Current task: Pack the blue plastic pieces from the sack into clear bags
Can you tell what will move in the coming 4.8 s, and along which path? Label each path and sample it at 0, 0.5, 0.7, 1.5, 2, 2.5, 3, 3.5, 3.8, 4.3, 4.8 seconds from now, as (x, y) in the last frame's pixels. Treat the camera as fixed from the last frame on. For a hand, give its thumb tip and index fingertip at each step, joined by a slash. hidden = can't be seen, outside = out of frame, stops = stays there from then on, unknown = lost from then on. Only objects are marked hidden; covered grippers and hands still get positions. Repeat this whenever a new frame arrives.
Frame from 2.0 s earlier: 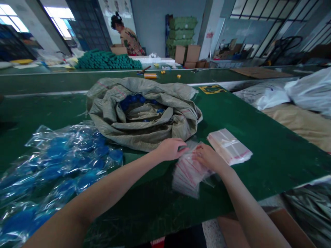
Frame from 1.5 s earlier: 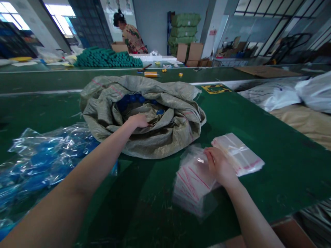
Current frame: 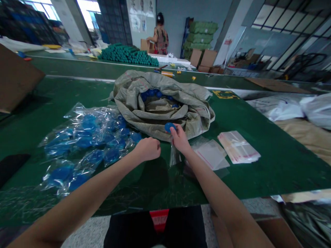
blue round plastic piece: (170, 127) (178, 128) (181, 132) stops
small clear plastic bag: (175, 149) (173, 144) (168, 141) (168, 125) (168, 130) (167, 117) (169, 114) (166, 110) (167, 112) (164, 112) (167, 114)
left hand: (159, 146)/(157, 151) (166, 135)/(166, 137) (162, 132)/(160, 135) (164, 116)/(161, 118) (170, 122)/(170, 124) (159, 110)/(159, 110) (162, 116)/(162, 111) (161, 118)/(160, 120) stops
right hand: (171, 127)/(170, 126) (177, 126)/(178, 126) (177, 133)/(181, 128) (175, 124)/(171, 124) (173, 126)/(168, 124) (173, 115)/(177, 110) (172, 118)/(175, 120) (171, 117)/(174, 120) (175, 118)/(178, 121) (173, 117)/(176, 119) (166, 116)/(171, 112)

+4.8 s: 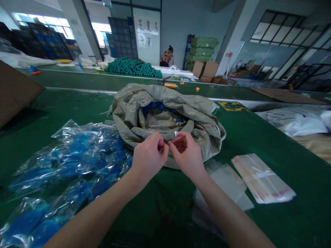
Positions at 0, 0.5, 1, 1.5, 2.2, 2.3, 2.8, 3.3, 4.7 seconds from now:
blue round plastic piece: (190, 168) (190, 168) (190, 168) (190, 168) (190, 168) (190, 168) (198, 160) (186, 167) (185, 164)
small clear plastic bag: (171, 140) (167, 141) (167, 138) (174, 137) (173, 153) (175, 155) (176, 157) (180, 163) (182, 162)
left hand: (163, 144)/(160, 148) (158, 143)/(159, 146) (160, 144)/(160, 148) (162, 151)/(160, 157) (166, 149)/(165, 149) (168, 151)/(166, 152) (172, 155)/(170, 156) (178, 162)/(177, 159) (177, 155)/(175, 158)
right hand: (170, 143)/(175, 137) (177, 145)/(174, 146) (175, 143)/(176, 145) (190, 143)/(190, 146) (179, 152)/(178, 151) (182, 154)/(180, 153) (195, 162)/(191, 153) (186, 165)/(188, 153) (180, 162)/(184, 153)

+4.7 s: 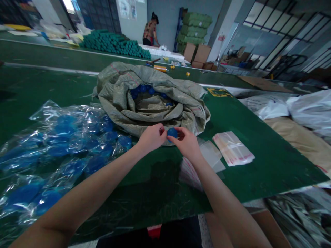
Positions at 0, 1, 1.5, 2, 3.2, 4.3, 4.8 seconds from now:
blue round plastic piece: (172, 134) (168, 135) (166, 134) (167, 132) (168, 127) (165, 126) (163, 131)
small clear plastic bag: (170, 137) (169, 136) (167, 135) (168, 134) stops
left hand: (166, 131)/(165, 135) (164, 128)/(162, 135) (164, 127)/(162, 134) (164, 122)/(162, 129) (161, 124)/(159, 131) (157, 124)/(158, 131) (158, 124)/(159, 132)
right hand: (168, 137)/(173, 130) (175, 130)/(171, 129) (173, 131)/(170, 132) (172, 135)/(173, 131) (173, 126)/(174, 131) stops

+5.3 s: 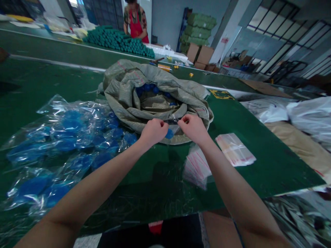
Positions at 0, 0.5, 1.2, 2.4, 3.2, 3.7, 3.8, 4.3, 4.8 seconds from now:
blue round plastic piece: (169, 134) (178, 136) (172, 136) (168, 138) stops
small clear plastic bag: (171, 130) (178, 133) (174, 132) (171, 136) (168, 137) stops
left hand: (166, 125)/(164, 133) (175, 127)/(174, 128) (174, 117)/(172, 122) (179, 123)/(179, 124) stops

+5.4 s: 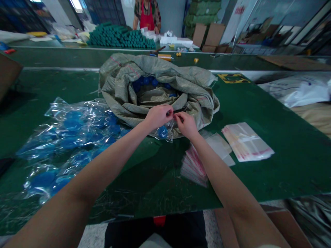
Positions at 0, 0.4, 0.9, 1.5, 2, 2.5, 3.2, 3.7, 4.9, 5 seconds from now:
blue round plastic piece: (162, 132) (163, 132) (163, 133) (163, 132) (165, 131) (165, 130) (164, 127) (166, 127) stops
small clear plastic bag: (164, 130) (165, 130) (165, 130) (166, 129) (168, 128) (168, 126) stops
left hand: (172, 115)/(173, 115) (174, 117)/(174, 116) (174, 117)/(173, 117) (168, 111)/(169, 112) (136, 99)/(131, 103) (166, 117)/(164, 119) (162, 115)/(163, 116) (162, 121)/(162, 120) stops
right hand: (175, 117)/(172, 118) (176, 116)/(173, 118) (176, 117)/(173, 119) (177, 117)/(175, 119) (179, 116)/(178, 117) (180, 115)/(180, 117) (172, 123)/(175, 120) (173, 122)/(177, 121) (177, 122)/(176, 120) (177, 122)/(176, 120)

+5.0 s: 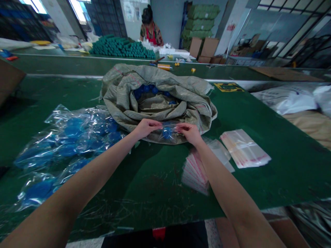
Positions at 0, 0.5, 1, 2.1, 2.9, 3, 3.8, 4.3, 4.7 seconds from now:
left hand: (161, 128)/(162, 126) (160, 128)/(163, 128) (160, 127)/(163, 128) (163, 134)/(159, 128) stops
right hand: (177, 129)/(176, 127) (180, 131)/(176, 129) (179, 130)/(175, 130) (174, 134)/(174, 128) (175, 135)/(174, 127) (175, 135)/(174, 127) (175, 134)/(176, 125) (174, 137)/(176, 123) (173, 139)/(172, 126)

